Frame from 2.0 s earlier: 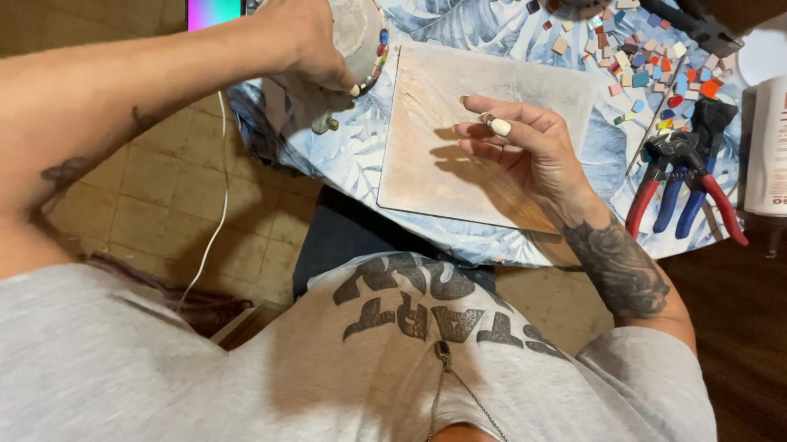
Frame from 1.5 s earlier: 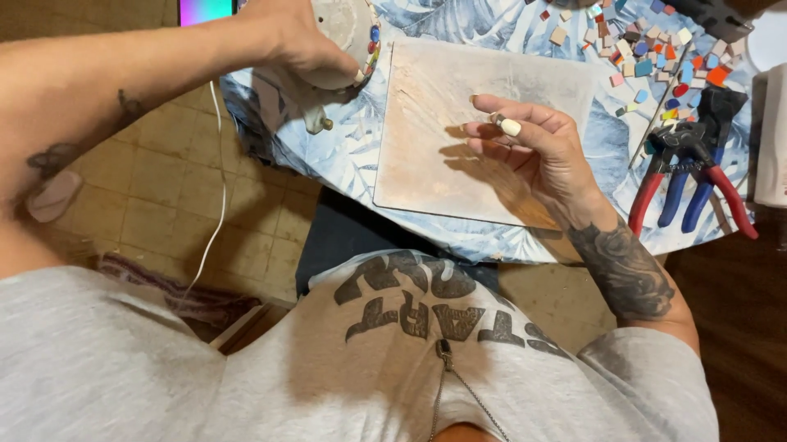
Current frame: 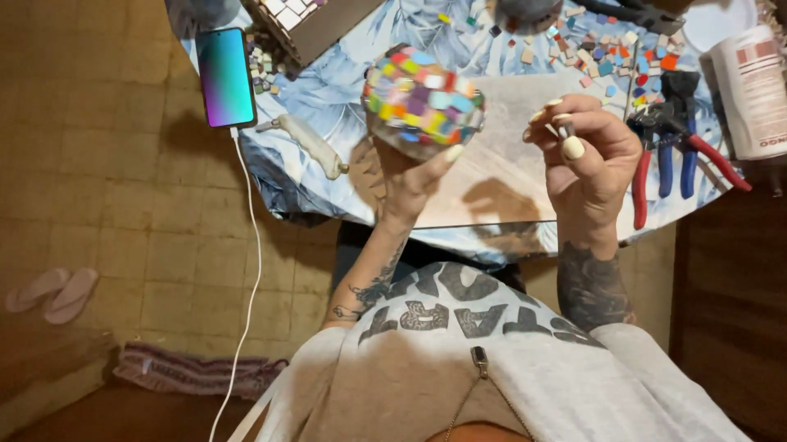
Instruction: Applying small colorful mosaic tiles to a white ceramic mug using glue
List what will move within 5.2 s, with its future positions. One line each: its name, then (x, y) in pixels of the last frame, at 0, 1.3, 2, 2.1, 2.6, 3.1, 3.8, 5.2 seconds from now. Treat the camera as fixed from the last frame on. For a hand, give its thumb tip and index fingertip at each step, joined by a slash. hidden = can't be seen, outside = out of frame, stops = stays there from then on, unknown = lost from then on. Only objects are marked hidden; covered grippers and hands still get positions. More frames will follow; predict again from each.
round ceramic pot with colorful mosaic tiles: (423, 103) (446, 112) (490, 129) (494, 138) (491, 179) (478, 187) (476, 123) (467, 109)
small dark gray mosaic tile: (564, 130) (535, 182) (579, 195) (583, 197) (577, 224) (577, 229) (634, 177) hidden
left hand: (447, 146)/(395, 82) (491, 146)/(410, 120) (482, 171)/(422, 120) (483, 177)/(417, 118) (475, 212)/(411, 123) (489, 205)/(437, 128) (490, 171)/(433, 98) (468, 145)/(429, 86)
right hand: (565, 145)/(562, 125) (542, 194)/(527, 178) (589, 212)/(566, 191) (592, 211)/(573, 191) (580, 236)/(566, 213) (580, 245)/(559, 224) (641, 187)/(632, 172) (484, 178)/(483, 172)

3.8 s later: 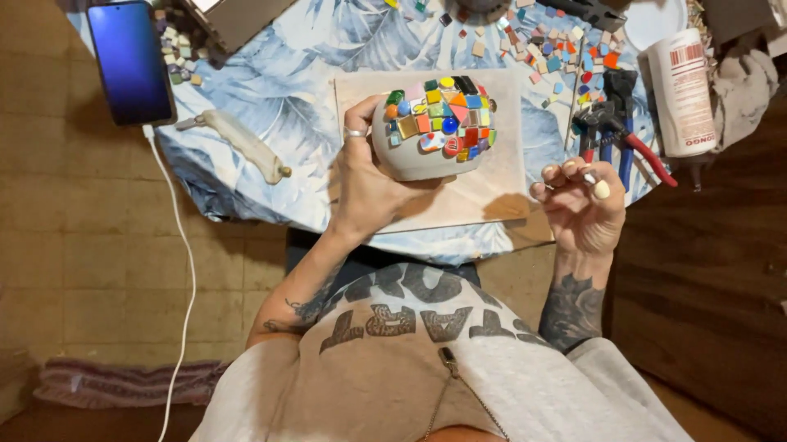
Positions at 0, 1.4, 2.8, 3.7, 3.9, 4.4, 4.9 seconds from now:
round ceramic pot with colorful mosaic tiles: (434, 128) (424, 109) (435, 137) (439, 139) stops
small dark gray mosaic tile: (589, 179) hidden (450, 143) (456, 148) (457, 151) (456, 153) (462, 156)
left hand: (450, 179)/(387, 99) (426, 147)/(382, 85) (437, 177)/(396, 100) (441, 182)/(400, 104) (440, 181)/(399, 103) (437, 186)/(395, 105) (442, 187)/(401, 104)
right hand: (596, 190)/(587, 174) (444, 191)/(442, 184) (455, 143)/(457, 136) (466, 167)/(458, 163) (467, 167)/(459, 166) (467, 173)/(460, 169) (465, 184)/(459, 176)

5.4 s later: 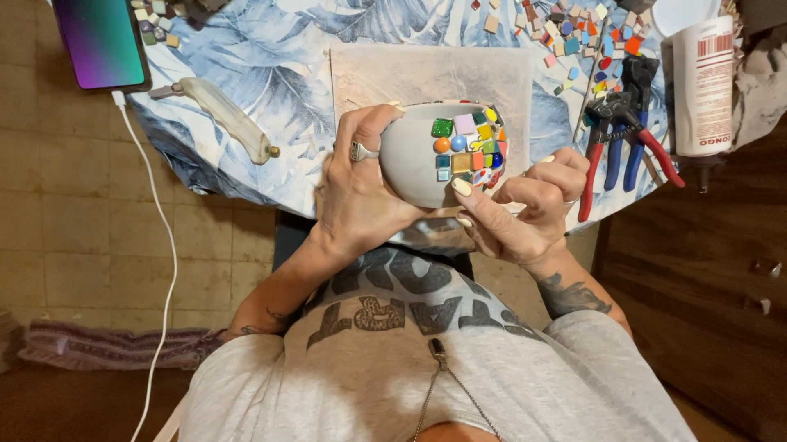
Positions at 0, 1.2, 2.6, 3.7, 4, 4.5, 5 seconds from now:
round ceramic pot with colorful mosaic tiles: (443, 153) (453, 169) (436, 164) (440, 161) (442, 164) stops
small dark gray mosaic tile: (462, 177) (470, 211) hidden hidden hidden hidden hidden
left hand: (441, 203)/(400, 115) (439, 212)/(403, 129) (421, 183)/(397, 130) (446, 190)/(402, 134) (431, 180)/(405, 138) (450, 199)/(402, 137) (444, 221)/(407, 135)
right hand: (463, 215)/(458, 191) (576, 117)/(501, 126) (525, 227)/(449, 178) (544, 232)/(447, 170) (530, 233)/(446, 173) (587, 200)/(474, 146) (573, 199)/(482, 142)

